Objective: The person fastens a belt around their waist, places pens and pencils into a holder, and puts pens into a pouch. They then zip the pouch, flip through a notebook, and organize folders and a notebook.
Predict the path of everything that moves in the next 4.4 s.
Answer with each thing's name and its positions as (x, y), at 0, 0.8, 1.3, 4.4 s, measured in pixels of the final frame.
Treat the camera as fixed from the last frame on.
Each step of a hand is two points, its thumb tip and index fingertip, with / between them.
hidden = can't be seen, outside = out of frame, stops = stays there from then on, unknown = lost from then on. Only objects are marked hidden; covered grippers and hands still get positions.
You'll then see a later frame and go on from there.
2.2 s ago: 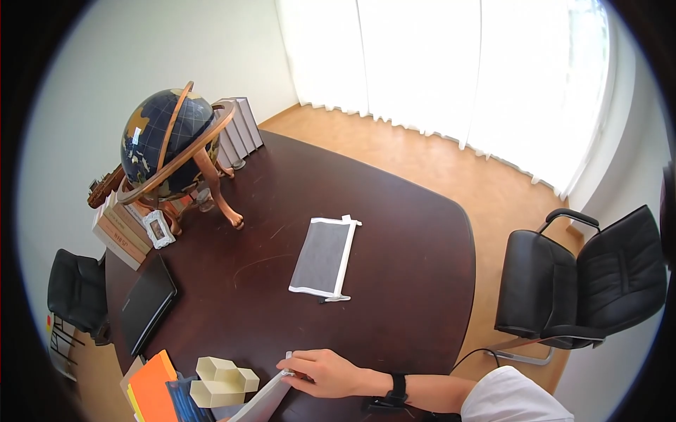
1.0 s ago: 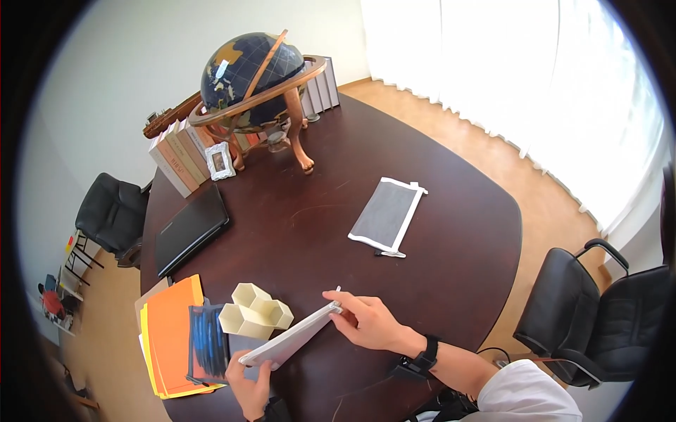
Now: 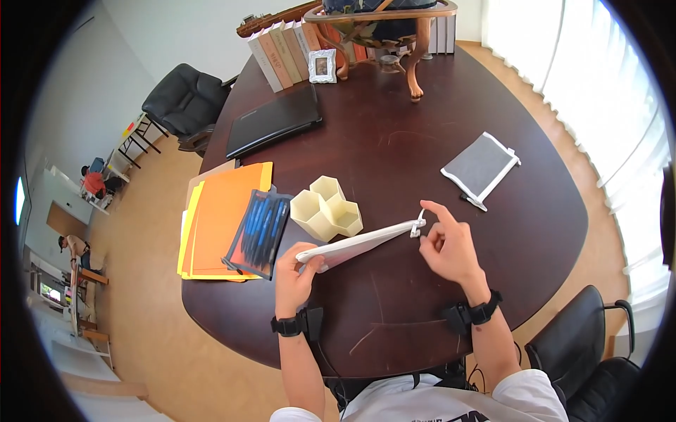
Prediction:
white mesh zipper pouch: (359, 246) (346, 246) (364, 249) (430, 193)
left hand: (321, 257)/(322, 254) (403, 255)/(398, 251) (309, 261)/(307, 266) outside
right hand: (421, 241)/(423, 206) (408, 250)/(403, 237) (420, 243)/(418, 236) (437, 215)/(449, 195)

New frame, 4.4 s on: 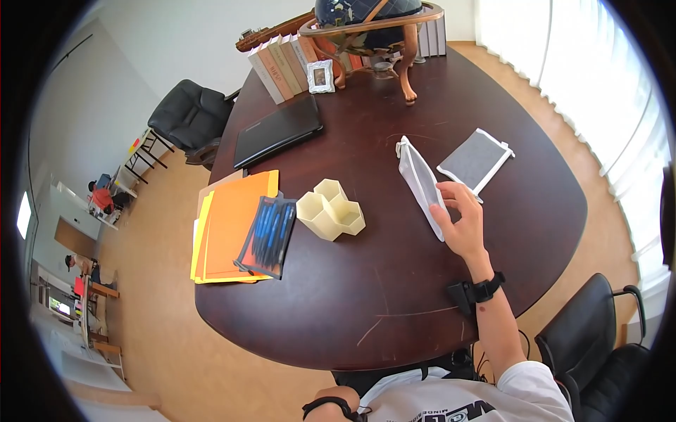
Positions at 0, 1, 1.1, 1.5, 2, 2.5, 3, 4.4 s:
white mesh zipper pouch: (421, 186) (406, 203) stops
dark gray mesh pen pouch: (267, 236) (267, 236) (267, 236) (273, 236) (260, 267) (353, 272) (342, 270) (353, 269)
left hand: outside (274, 283)/(271, 274) (254, 247)/(250, 242) (254, 236)/(247, 238) (241, 276)/(237, 279) (325, 278)/(318, 274) (294, 278)/(286, 263) (301, 283)/(296, 274)
right hand: (430, 206)/(440, 188) (426, 214)/(428, 197) (422, 218)/(423, 203) (411, 230)/(410, 220) (401, 239)/(402, 232) (388, 257)/(382, 245) (396, 247)/(391, 240) (307, 284)/(308, 281)

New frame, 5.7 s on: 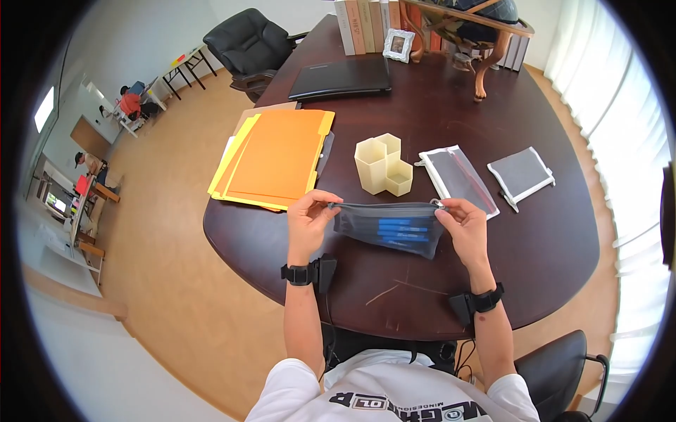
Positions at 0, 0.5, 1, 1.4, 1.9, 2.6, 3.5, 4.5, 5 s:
dark gray mesh pen pouch: (388, 227) (396, 211) (409, 216) (407, 214) (405, 219) (407, 218) (392, 215) stops
bunch of blue pens: hidden hidden hidden hidden (404, 213) (404, 210) (335, 171) (321, 120) (316, 112)
left hand: (336, 209)/(337, 201) (375, 223)/(378, 210) (391, 232)/(397, 208) (392, 224)/(396, 204) (395, 221)/(394, 205) (402, 218)/(396, 205) (355, 159)/(354, 152) (334, 106)/(342, 110) (324, 93)/(337, 101)

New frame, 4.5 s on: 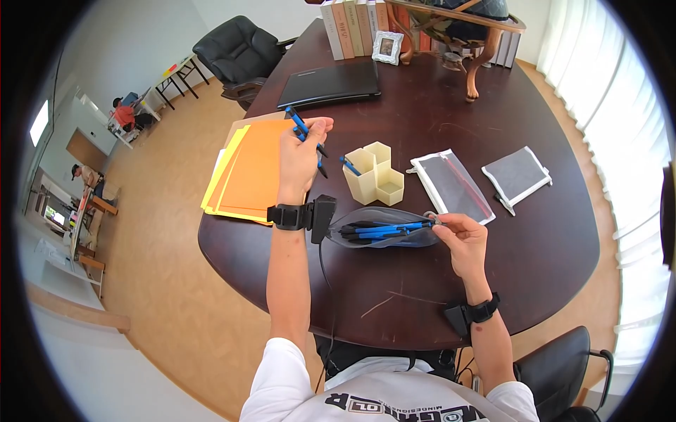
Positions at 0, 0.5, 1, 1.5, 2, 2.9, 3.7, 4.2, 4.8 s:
bunch of blue pens: (305, 134) (298, 128) (317, 128) (321, 133) (337, 154) (278, 153) (343, 161) (353, 164) (353, 164)
left hand: (318, 118)/(327, 121) (306, 107)/(321, 114) (335, 114)/(341, 126) (344, 128)/(342, 136) (360, 162)/(349, 167) (278, 136)/(279, 125) (348, 161)/(342, 152) (346, 168)/(338, 155) (366, 249)/(369, 233)

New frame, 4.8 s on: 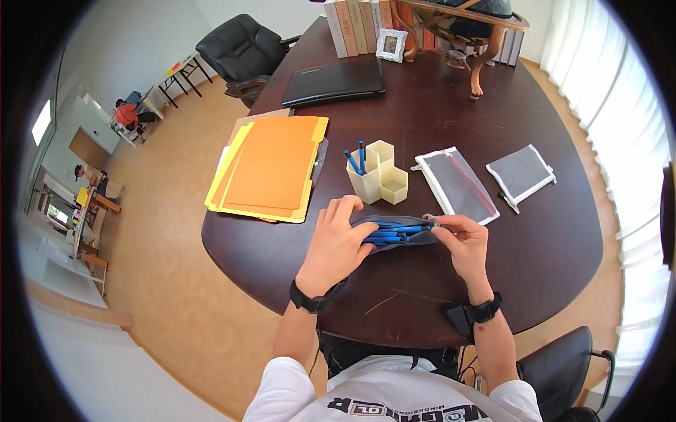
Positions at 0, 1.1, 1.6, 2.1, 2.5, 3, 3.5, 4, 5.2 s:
dark gray mesh pen pouch: (395, 232) (381, 236) (380, 237) (378, 237) (377, 237) (376, 238) (378, 238) (379, 238) (350, 236)
bunch of blue pens: hidden (297, 143) (316, 143) (334, 157) (318, 158) (304, 148) (331, 154) (351, 162) hidden
left hand: (370, 247)/(373, 231) (306, 141)/(302, 134) (326, 143)/(322, 139) (345, 163)/(339, 162) (330, 157)/(319, 149) (319, 145)/(304, 144) (342, 162)/(336, 154) (345, 165)/(339, 152) (417, 233)/(413, 221)

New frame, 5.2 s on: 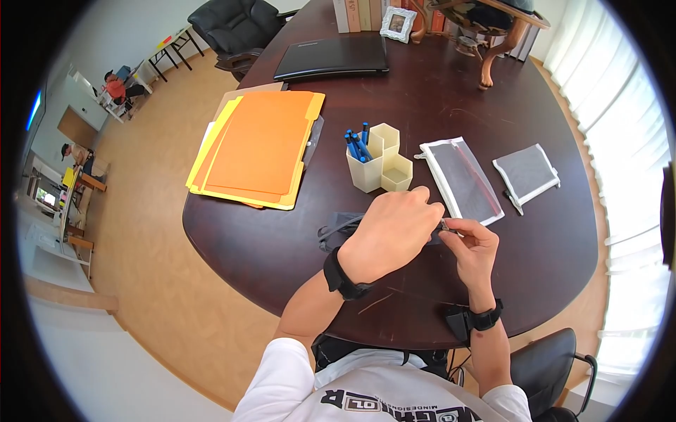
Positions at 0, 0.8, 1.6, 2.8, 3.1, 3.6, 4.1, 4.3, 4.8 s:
dark gray mesh pen pouch: (346, 231) (380, 233) (381, 234) (415, 232) (425, 229) (427, 224) (423, 230) (417, 227) (402, 225)
blue pen: hidden (318, 135) (349, 142) (353, 147) hidden hidden hidden hidden hidden
left hand: (424, 233)/(421, 221) (290, 125)/(277, 125) (341, 132)/(329, 133) (395, 213)/(404, 209) (399, 215)/(402, 216) (406, 228)/(406, 218) (403, 229)/(403, 220) (399, 226)/(403, 216) (389, 205)/(394, 195)
right hand: (443, 235)/(445, 220) (443, 234)/(444, 219) (443, 234)/(445, 220) (444, 233)/(445, 219) (450, 231)/(453, 216) (425, 248)/(432, 210) stops

